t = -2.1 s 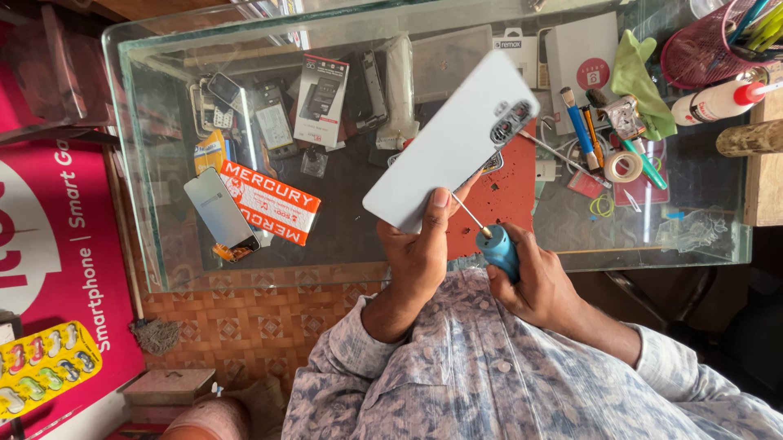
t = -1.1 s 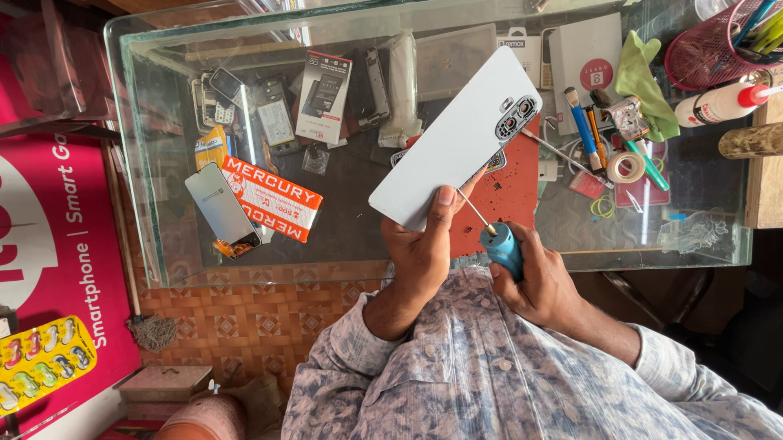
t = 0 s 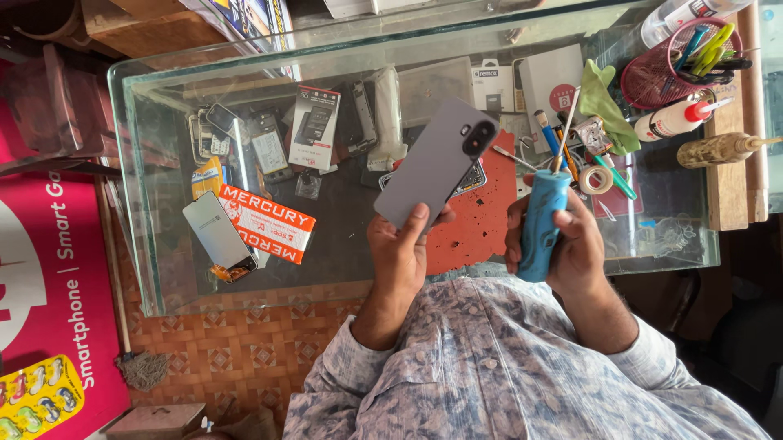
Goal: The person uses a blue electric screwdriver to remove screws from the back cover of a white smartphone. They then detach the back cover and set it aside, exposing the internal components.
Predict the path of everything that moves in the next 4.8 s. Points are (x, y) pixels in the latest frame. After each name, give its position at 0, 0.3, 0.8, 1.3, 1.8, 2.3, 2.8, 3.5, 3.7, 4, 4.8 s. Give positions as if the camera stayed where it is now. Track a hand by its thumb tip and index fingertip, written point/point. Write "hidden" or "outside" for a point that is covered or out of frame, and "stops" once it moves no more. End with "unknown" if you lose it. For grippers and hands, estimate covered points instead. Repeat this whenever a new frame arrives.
white smartphone back cover: (437, 166) (432, 173) (439, 177) (435, 196) (470, 203) (488, 206) (498, 205) (496, 202) (491, 201) (483, 204) (477, 197)
blue electric screwdriver: (542, 224) (547, 219) (520, 233) (524, 211) (570, 198) stops
left hand: (420, 204)/(423, 188) (409, 202)/(415, 185) (450, 225)/(428, 191) (459, 231)/(438, 194) (483, 241)/(462, 206) (489, 244)/(472, 207) (493, 243)/(479, 201) (487, 240)/(479, 198) (487, 241)/(473, 201) (483, 242)/(471, 209) (478, 236)/(467, 204)
right hand: (564, 214)/(529, 176) (567, 213)/(540, 171) (515, 228)/(511, 202) (515, 217)/(530, 186) (506, 224)/(508, 219) (512, 223)/(514, 227) (511, 223)/(518, 227) (497, 226)/(509, 225) (505, 224)/(513, 222) (516, 220)/(518, 219) (501, 222)/(510, 221)

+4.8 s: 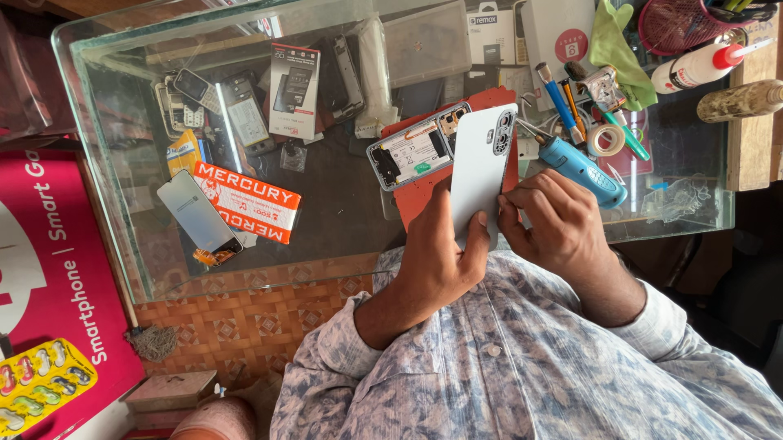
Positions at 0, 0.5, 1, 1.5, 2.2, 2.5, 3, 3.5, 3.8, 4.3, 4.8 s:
white smartphone back cover: (480, 175) (478, 185) (484, 182) (488, 185) (485, 184) (477, 183) (470, 221) (480, 227) (484, 236) stops
left hand: (482, 217)/(469, 183) (483, 222)/(471, 190) (488, 224)/(473, 180) (488, 225)/(475, 184) (486, 224)/(474, 183) (486, 221)/(472, 192) (481, 194)/(471, 170) (500, 215)/(497, 194) (508, 216)/(510, 202) (507, 221)/(505, 203) (504, 222)/(502, 209)
right hand: (506, 201)/(516, 200) (543, 177)/(546, 183) (515, 199)/(520, 198) (517, 203)/(522, 201) (535, 195)/(533, 202) (520, 200)/(518, 200) (527, 216)/(521, 209) (523, 192)/(527, 188) (531, 196)/(529, 192) (527, 202)/(528, 199) (528, 204)/(528, 200)

